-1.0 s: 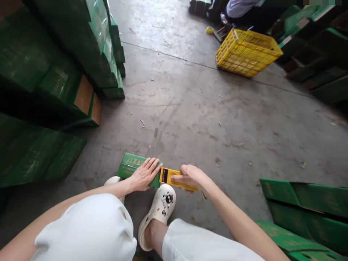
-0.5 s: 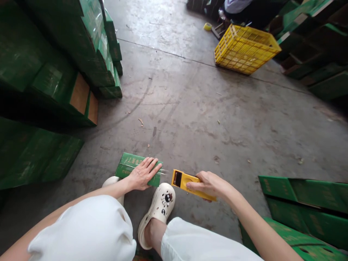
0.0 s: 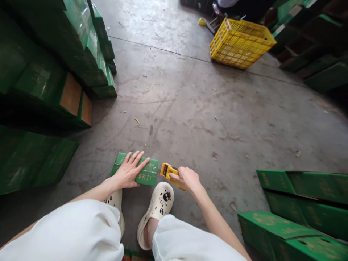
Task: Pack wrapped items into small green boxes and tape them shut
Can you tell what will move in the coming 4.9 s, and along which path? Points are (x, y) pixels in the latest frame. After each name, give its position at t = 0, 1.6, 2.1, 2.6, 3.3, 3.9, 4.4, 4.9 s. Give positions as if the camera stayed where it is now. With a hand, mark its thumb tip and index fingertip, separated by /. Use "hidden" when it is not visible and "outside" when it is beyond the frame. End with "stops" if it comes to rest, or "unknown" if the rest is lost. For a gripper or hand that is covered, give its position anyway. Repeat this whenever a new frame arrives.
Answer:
yellow tape dispenser: (173, 176) (163, 183) (159, 179) (157, 178) (170, 189) (140, 162) (153, 179) (140, 162)
small green cardboard box: (136, 170) (136, 162) (138, 161) (138, 157) (135, 157) (121, 146) (119, 143) (114, 140)
left hand: (139, 184)/(150, 160) (127, 146)/(126, 148) (127, 151)/(125, 144) (137, 174)/(137, 150) (132, 172)/(132, 147) (127, 164)/(119, 142) (119, 158)/(117, 136) (107, 146)/(108, 128)
right hand: (172, 174)/(178, 177) (163, 183)/(169, 190) (159, 178)/(164, 185) (156, 176)/(162, 184) (166, 186)/(172, 194) (138, 160)/(144, 168) (152, 176)/(158, 185) (137, 161)/(144, 168)

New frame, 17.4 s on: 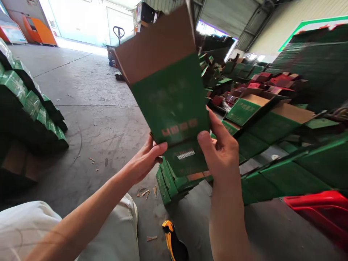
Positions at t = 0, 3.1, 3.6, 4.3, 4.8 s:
small green cardboard box: (170, 98) (53, 172) (89, 181) (86, 179) (85, 177)
small green cardboard box: hidden (117, 164) (134, 161) stops
left hand: (161, 134)/(167, 129) (31, 167)/(31, 163) (70, 183)/(71, 182) (73, 183)/(70, 180) (75, 172)/(76, 175)
right hand: (213, 129)/(208, 111) (125, 160)/(126, 160) (156, 199)/(157, 204) (108, 172)/(110, 174) (103, 175)/(109, 173)

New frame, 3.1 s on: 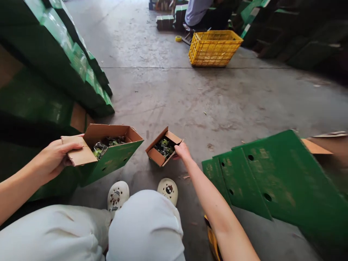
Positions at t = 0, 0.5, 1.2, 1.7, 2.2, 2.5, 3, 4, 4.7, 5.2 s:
yellow tape dispenser: (212, 239) (212, 239) hidden hidden hidden hidden hidden hidden hidden (148, 157)
small green cardboard box: (106, 152) (137, 162) (135, 160) (134, 157) (135, 160) (134, 158) (135, 158) (135, 160) stops
small green cardboard box: (164, 148) (185, 148) stops
left hand: (86, 145)/(87, 137) (121, 160)/(121, 157) (124, 160)/(121, 153) (125, 149)/(125, 150) (129, 155)/(124, 152) (127, 157)/(125, 153) (127, 157)/(126, 152) (137, 173)/(137, 154) (132, 173)/(139, 153) (133, 172)/(137, 154)
right hand: (173, 145)/(173, 144) (215, 209)/(212, 213) (156, 157)/(157, 158) (149, 156)/(155, 156) (152, 156)/(155, 157) (145, 169)/(148, 153) (138, 158)/(141, 145) (156, 167)/(157, 158) unknown

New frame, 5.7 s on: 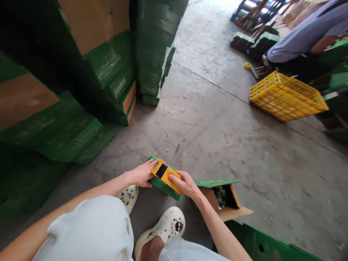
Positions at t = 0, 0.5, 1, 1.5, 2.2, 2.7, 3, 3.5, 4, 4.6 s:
yellow tape dispenser: (167, 177) (171, 177) (167, 176) (170, 179) (168, 177) (168, 177) (169, 178) (189, 192) (189, 192) (195, 204)
left hand: (149, 184)/(163, 168) (161, 164)/(160, 167) (148, 157)/(146, 159) (135, 152)/(133, 154) (146, 160)/(144, 155) unknown
right hand: (169, 175)/(173, 182) (172, 175)/(176, 182) (169, 175)/(178, 182) (170, 176)/(180, 183) (169, 175)/(179, 182) (169, 175)/(177, 183) (168, 175)/(176, 184) (188, 190)/(201, 199) (187, 189)/(196, 198) (191, 201)/(199, 209)

